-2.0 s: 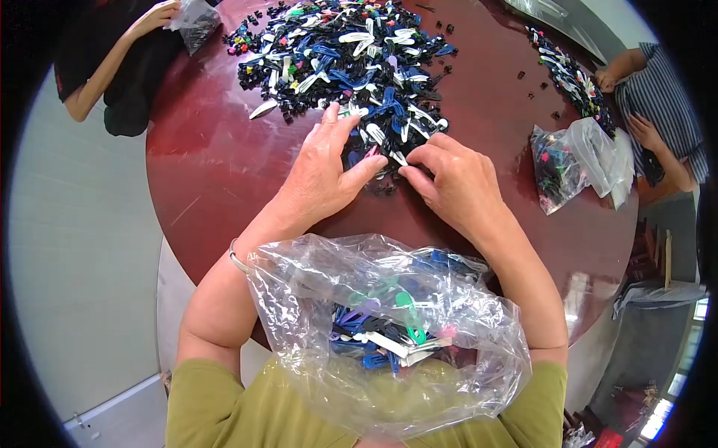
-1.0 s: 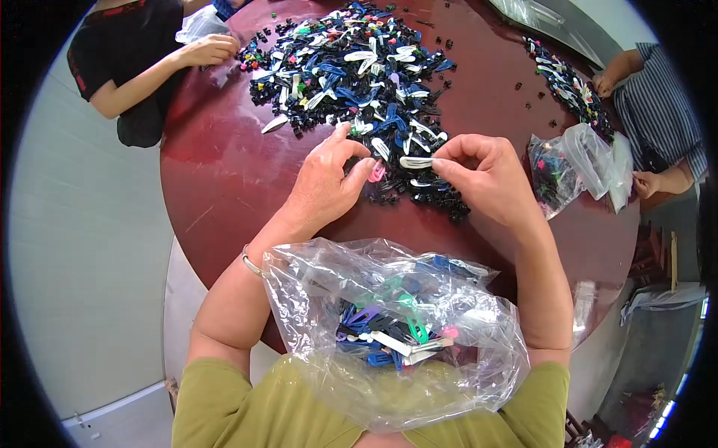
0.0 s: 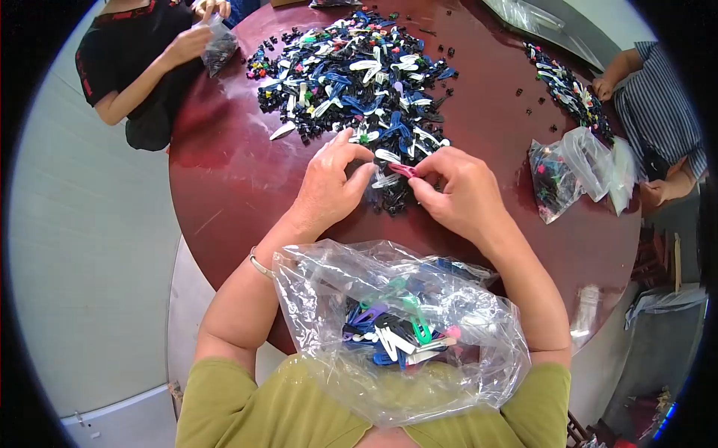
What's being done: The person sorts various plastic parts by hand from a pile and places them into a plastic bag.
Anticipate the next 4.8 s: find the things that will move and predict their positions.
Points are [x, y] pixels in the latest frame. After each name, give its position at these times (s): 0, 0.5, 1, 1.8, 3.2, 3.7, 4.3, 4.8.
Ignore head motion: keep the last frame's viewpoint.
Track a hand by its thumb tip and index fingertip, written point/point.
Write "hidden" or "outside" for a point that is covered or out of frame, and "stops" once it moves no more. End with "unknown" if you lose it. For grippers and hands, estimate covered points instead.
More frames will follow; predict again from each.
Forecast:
pink snap hair clip: [404, 170] [420, 277] [347, 310] stops
white snap hair clip: [387, 156] [387, 156] [405, 172] [388, 352] hidden hidden hidden hidden
white snap hair clip: hidden hidden hidden hidden [433, 285] [362, 280] stops
white snap hair clip: hidden hidden hidden hidden [413, 193] [412, 195] [406, 185] [446, 271]
left hand: [369, 169]/[366, 155] [365, 173]/[371, 150] [376, 174]/[390, 160] [390, 190]/[368, 132] [400, 200]/[414, 169] [395, 197]/[397, 188] [397, 192]/[400, 183] [392, 185]/[395, 177]
right hand: [418, 181]/[422, 174] [454, 270]/[444, 253] [405, 179]/[408, 169] [450, 186]/[444, 177] [452, 266]/[446, 262] [423, 203]/[423, 189] [416, 190]/[421, 190] [473, 256]/[478, 252]

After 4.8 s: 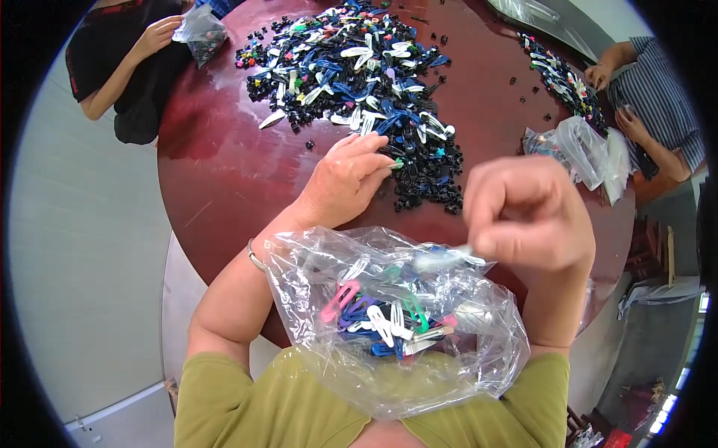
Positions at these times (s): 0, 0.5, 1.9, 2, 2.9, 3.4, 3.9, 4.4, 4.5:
white snap hair clip: [442, 259] [399, 313] [399, 313] [399, 313] [399, 313] [399, 313] hidden hidden hidden
white snap hair clip: hidden [403, 184] [400, 338] stops
gray snap hair clip: hidden hidden hidden hidden [401, 128] [401, 128] [413, 144] hidden hidden
left hand: [384, 171]/[387, 164] [391, 185]/[391, 176] [392, 196]/[393, 143] [391, 190]/[390, 140] [381, 158]/[382, 135] [384, 165]/[388, 151] [384, 176]/[388, 156] stops
right hand: [472, 243]/[476, 239] [417, 184]/[417, 176] [417, 157]/[420, 128] [417, 162]/[412, 134] [412, 154]/[413, 140] [412, 152]/[410, 144] [428, 146]/[427, 142] [414, 180]/[418, 166] [411, 179]/[415, 167]

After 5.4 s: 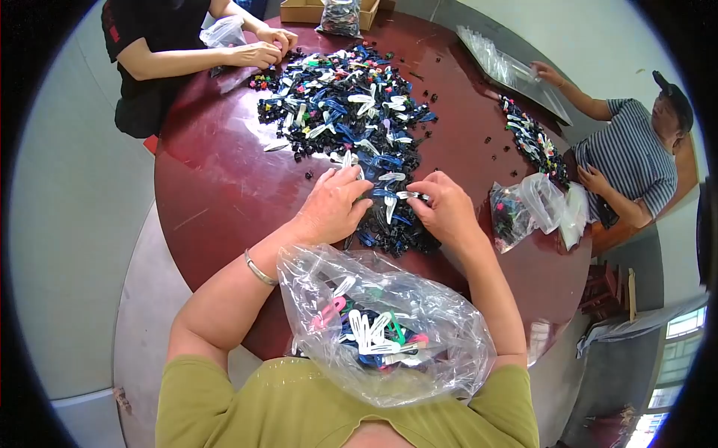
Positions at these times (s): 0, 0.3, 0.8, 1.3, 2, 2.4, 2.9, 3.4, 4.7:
white snap hair clip: [411, 195] [405, 195] [407, 198] [382, 351] hidden hidden hidden hidden hidden
left hand: [365, 206]/[368, 187] [366, 208]/[370, 187] [374, 204]/[367, 193] [376, 209]/[368, 195] [337, 161]/[341, 144] unknown
right hand: [413, 200]/[413, 191] [409, 198]/[409, 193] [407, 201]/[412, 202] [391, 354]/[390, 341] [471, 380]/[513, 364] unknown

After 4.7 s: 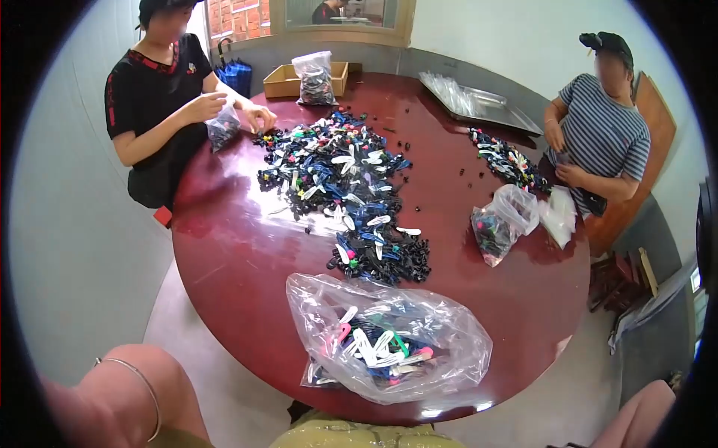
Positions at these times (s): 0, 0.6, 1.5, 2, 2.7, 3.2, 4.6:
left hand: [81, 342]/[61, 298] [110, 296]/[93, 248] [216, 264]/[205, 216] [235, 265]/[221, 220] [251, 266]/[235, 222] [262, 259]/[246, 214] [246, 258]/[219, 207]
right hand: [492, 278]/[509, 255] [498, 276]/[511, 259] [497, 249]/[509, 243] [497, 246]/[509, 242] [484, 240]/[494, 236] [526, 231]/[529, 224] [578, 282]/[578, 266]

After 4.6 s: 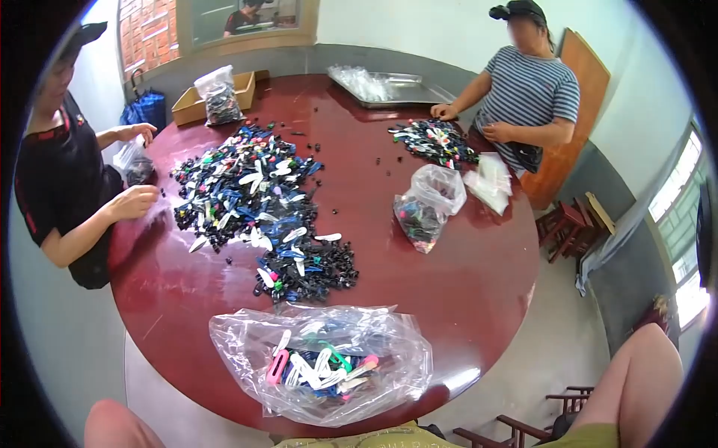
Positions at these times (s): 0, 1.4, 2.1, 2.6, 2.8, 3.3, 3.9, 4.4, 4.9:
white snap hair clip: [329, 236] [329, 236] [329, 236] [329, 236] [331, 232] [331, 233] [352, 280] hidden hidden
right hand: [513, 269]/[510, 249] [323, 241]/[320, 230] [369, 281]/[376, 270] [318, 260]/[329, 258] [339, 222]/[343, 219] [336, 232]/[340, 230] [340, 267]/[354, 270] [348, 306]/[326, 286] [365, 300]/[343, 269]

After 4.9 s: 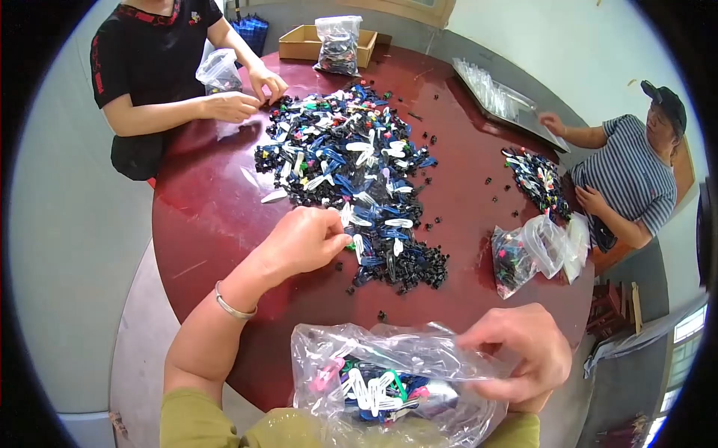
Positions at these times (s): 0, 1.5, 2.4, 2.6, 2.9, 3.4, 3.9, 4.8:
blue snap hair clip: hidden hidden [380, 266] [403, 254] [470, 329] hidden hidden hidden
left hand: [348, 241]/[336, 242] [360, 266]/[355, 258] [364, 265]/[360, 258] [358, 258]/[354, 255] [359, 256]/[357, 255] [373, 259]/[367, 256] [367, 248]/[365, 231] [372, 270]/[376, 253]
right hand: [477, 360]/[475, 326] [415, 260]/[414, 255] [394, 271]/[394, 262] [403, 255]/[405, 253] [460, 331]/[467, 318] [415, 273]/[415, 255] [460, 272]/[464, 265] [444, 263]/[449, 261]

